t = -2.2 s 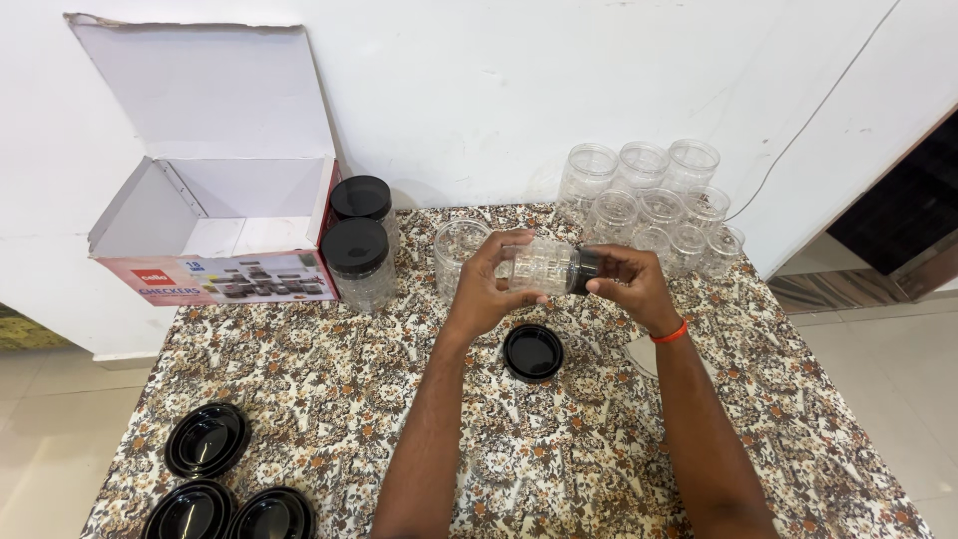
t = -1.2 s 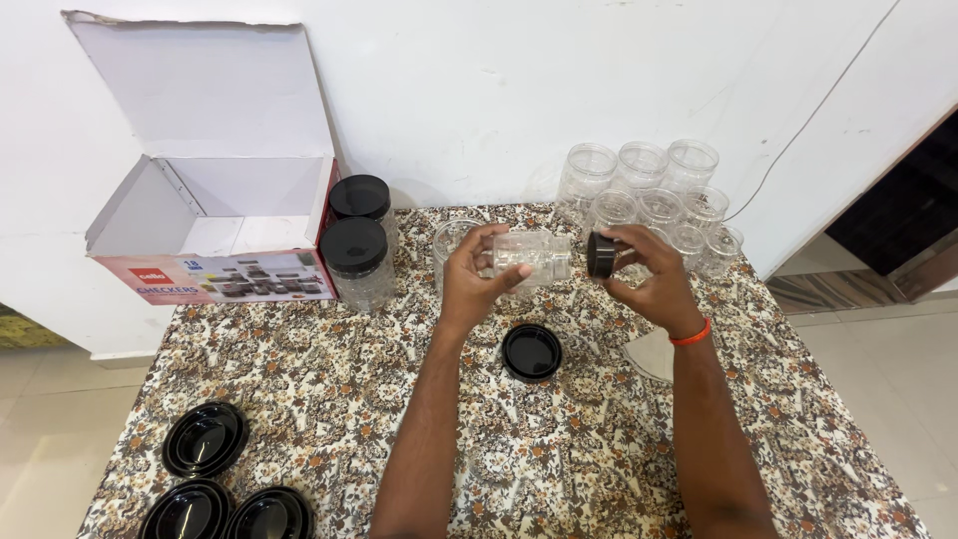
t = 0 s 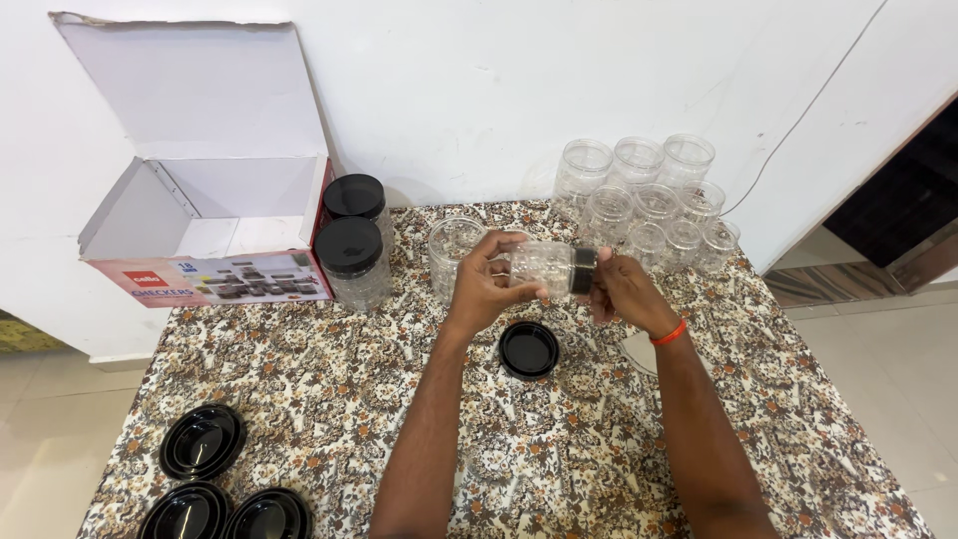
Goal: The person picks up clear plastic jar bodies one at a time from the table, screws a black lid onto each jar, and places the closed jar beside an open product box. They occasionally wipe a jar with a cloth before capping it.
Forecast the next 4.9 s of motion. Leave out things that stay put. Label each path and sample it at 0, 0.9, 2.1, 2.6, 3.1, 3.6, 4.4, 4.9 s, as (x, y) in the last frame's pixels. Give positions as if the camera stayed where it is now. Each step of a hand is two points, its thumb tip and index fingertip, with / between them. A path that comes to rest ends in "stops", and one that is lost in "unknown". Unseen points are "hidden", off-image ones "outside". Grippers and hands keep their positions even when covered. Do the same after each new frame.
small clear jar: (543, 266) (535, 266) (548, 266) (551, 268) (549, 266) (549, 267) (591, 292) (592, 292)
left hand: (546, 287)/(530, 243) (531, 259)/(514, 249) (549, 299)/(529, 241) (556, 300)/(539, 251) (553, 299)/(537, 251) (554, 299)/(538, 248) (545, 301)/(528, 264) (537, 297)/(526, 272)
right hand: (583, 270)/(581, 252) (568, 291)/(570, 251) (587, 294)/(589, 242) (601, 294)/(598, 229) (593, 291)/(601, 222) (588, 288)/(597, 220) (581, 283)/(601, 261) (556, 300)/(557, 288)

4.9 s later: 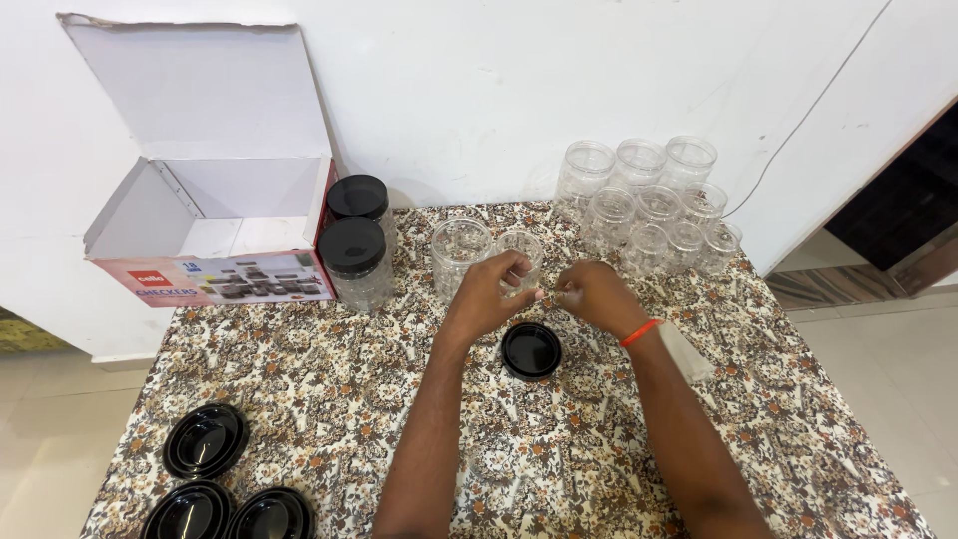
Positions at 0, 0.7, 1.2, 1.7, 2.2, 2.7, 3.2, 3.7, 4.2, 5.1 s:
small clear jar: (592, 293) (593, 293) (593, 293) (587, 293) (583, 291) (518, 244) hidden hidden hidden hidden
medium clear jar: (518, 264) (518, 260) (518, 260) (516, 263) (516, 260) (515, 264) (513, 277) (545, 252) (539, 271) (539, 276)
medium black lid: (531, 349) (529, 349) (536, 316) (591, 264) (584, 264) (516, 215) (504, 248) (584, 243) (595, 272) (589, 277)
left hand: (538, 298)/(527, 273) (524, 313)/(511, 287) (531, 311)/(532, 298) (526, 309)/(516, 279) (528, 306)/(512, 279) (508, 290)/(493, 268) (508, 294)/(491, 277) (535, 293)/(490, 226) (528, 301)/(516, 237) (529, 315)/(525, 241)
right hand: (557, 301)/(558, 289) (529, 324)/(535, 323) (536, 312)/(512, 307) (573, 287)/(594, 245) (569, 286)/(585, 244) (513, 244)/(508, 196) (497, 275)/(493, 233) (556, 258)/(564, 221) (580, 299)/(578, 238) (588, 280)/(572, 251)

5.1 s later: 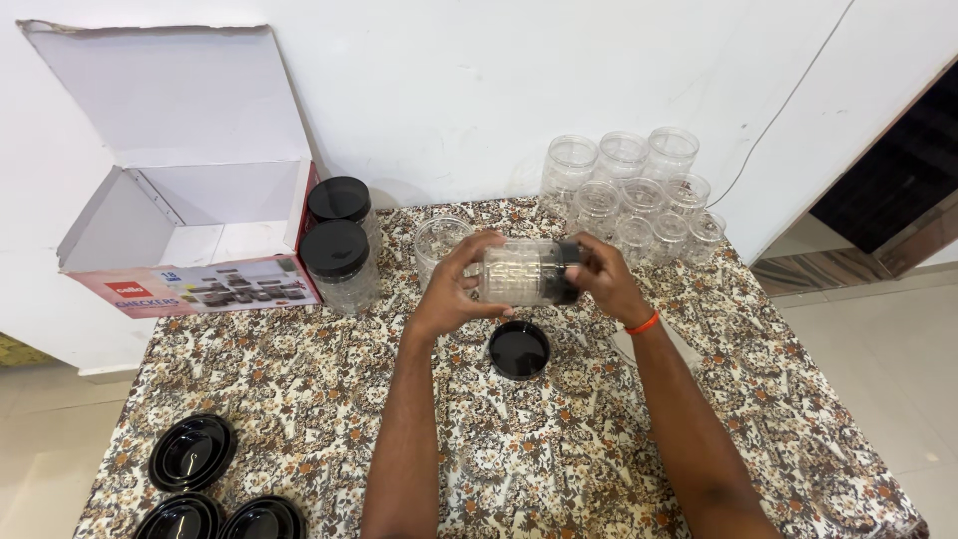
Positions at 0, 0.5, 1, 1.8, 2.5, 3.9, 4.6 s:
medium clear jar: (522, 273) (526, 269) (524, 268) (522, 268) (526, 272) (530, 254) (520, 261)
medium black lid: (567, 273) (569, 269) (569, 266) (567, 266) (570, 268) (573, 249) (555, 255)
large clear jar: (442, 252) (442, 252) (442, 252) (442, 252) (442, 252) (464, 263) (483, 263)
left hand: (513, 312)/(506, 238) (518, 309)/(508, 239) (516, 308)/(505, 237) (515, 308)/(504, 236) (528, 310)/(512, 243) (513, 299)/(485, 231) (521, 307)/(520, 239)
right hand: (571, 275)/(556, 247) (579, 256)/(555, 242) (584, 266)/(571, 223) (573, 290)/(568, 225) (573, 275)/(561, 239) (566, 269)/(577, 218) (547, 283)/(558, 226)

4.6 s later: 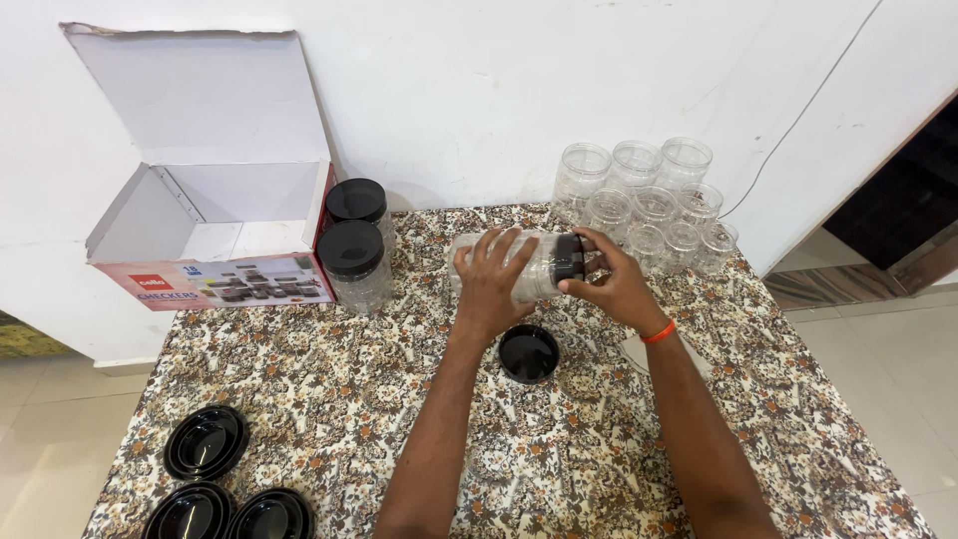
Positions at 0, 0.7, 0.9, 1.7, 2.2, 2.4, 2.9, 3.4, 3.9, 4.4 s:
medium black lid: (569, 259) (511, 265) (510, 264) hidden hidden hidden hidden hidden hidden hidden
large black lid: (528, 353) (521, 353) (515, 349) (550, 277) stops
left hand: (533, 310)/(534, 242) (522, 305)/(509, 231) (519, 305)/(507, 230) (536, 318)/(528, 240) (543, 317)/(539, 240) (545, 316)/(543, 241) (540, 316)/(528, 236) (540, 319)/(526, 235) (545, 320)/(530, 237) (541, 324)/(533, 248)
right hand: (561, 287)/(572, 230) (537, 393)/(519, 319) (529, 390)/(513, 318) (547, 315)/(550, 242) (552, 279)/(565, 261) (569, 259)/(575, 286) (577, 280)/(581, 232) (555, 322)/(551, 238) (552, 315)/(557, 232) (543, 305)/(554, 240)

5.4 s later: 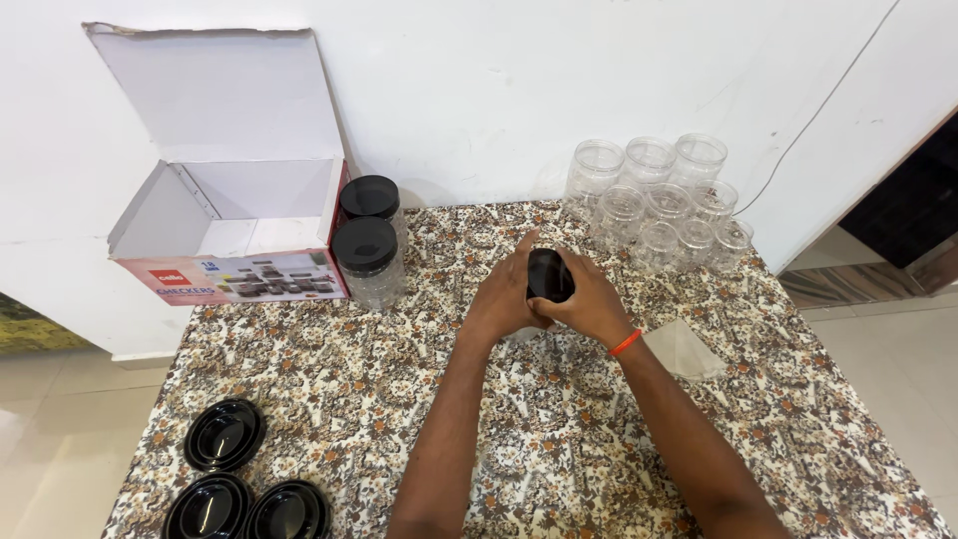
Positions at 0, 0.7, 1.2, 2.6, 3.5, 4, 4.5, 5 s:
large clear jar: (531, 295) (426, 250) stops
large black lid: (549, 277) (422, 220) stops
nested pair of black lids: (225, 434) (225, 434) (225, 434) (560, 342) (556, 351) stops
large clear jar: (593, 174) (593, 174) (593, 174) (593, 174) (538, 221) (498, 239) stops
medium clear jar: (618, 214) (618, 214) (618, 214) (618, 214) (618, 214) (620, 214) (560, 235) (562, 237)
left hand: (552, 336)/(532, 231) (457, 325)/(433, 279) (454, 324)/(434, 278) (568, 378)/(577, 320) (510, 329)/(485, 279) (509, 328)/(486, 283) (514, 328)/(487, 280) (519, 331)/(492, 283)
right hand: (532, 306)/(559, 248) (412, 248)/(429, 208) (453, 279)/(476, 222) (632, 259)/(650, 227) (542, 198)/(537, 203) (599, 202)/(615, 181) (564, 252)/(561, 239) (631, 256)/(638, 256)

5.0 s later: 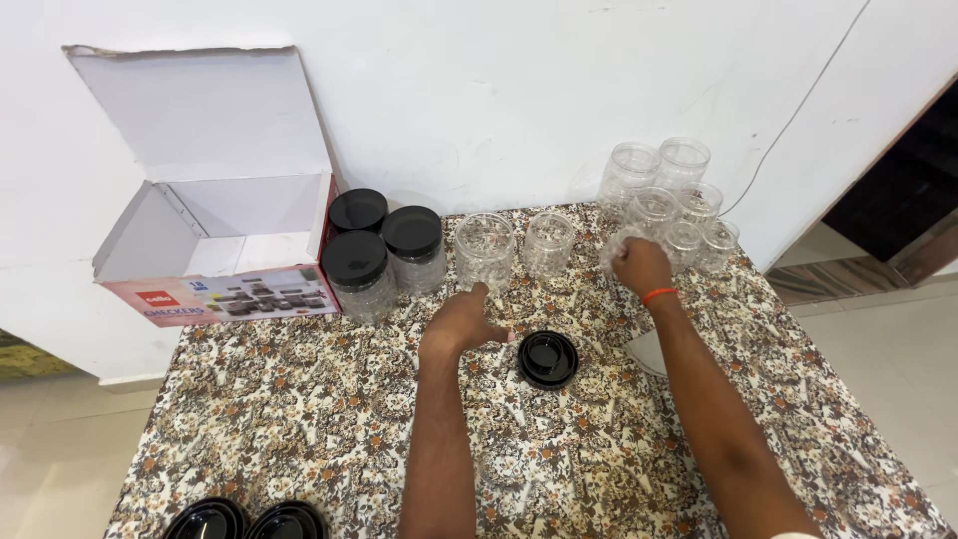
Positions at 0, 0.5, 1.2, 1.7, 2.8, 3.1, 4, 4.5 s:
small black lid: (546, 358) (546, 358) (560, 235) (551, 280) (580, 258) (602, 254) (568, 267) (586, 261)
small clear jar: (624, 252) (584, 268) (587, 272) (587, 272) (582, 276) (582, 253) (528, 269) (533, 264)
left hand: (510, 341)/(481, 293) (510, 340)/(480, 292) (470, 327)/(478, 296) (504, 337)/(495, 297) (520, 337)/(493, 297) (536, 331)/(502, 273) (535, 303)/(519, 241) (531, 285)/(514, 238)
right hand: (618, 259)/(625, 259) (571, 278)/(578, 273) (579, 258)/(587, 235) (562, 260)/(528, 269) (568, 269)/(578, 245) (608, 233)/(598, 235) (563, 295)/(563, 244) (582, 287)/(587, 242)

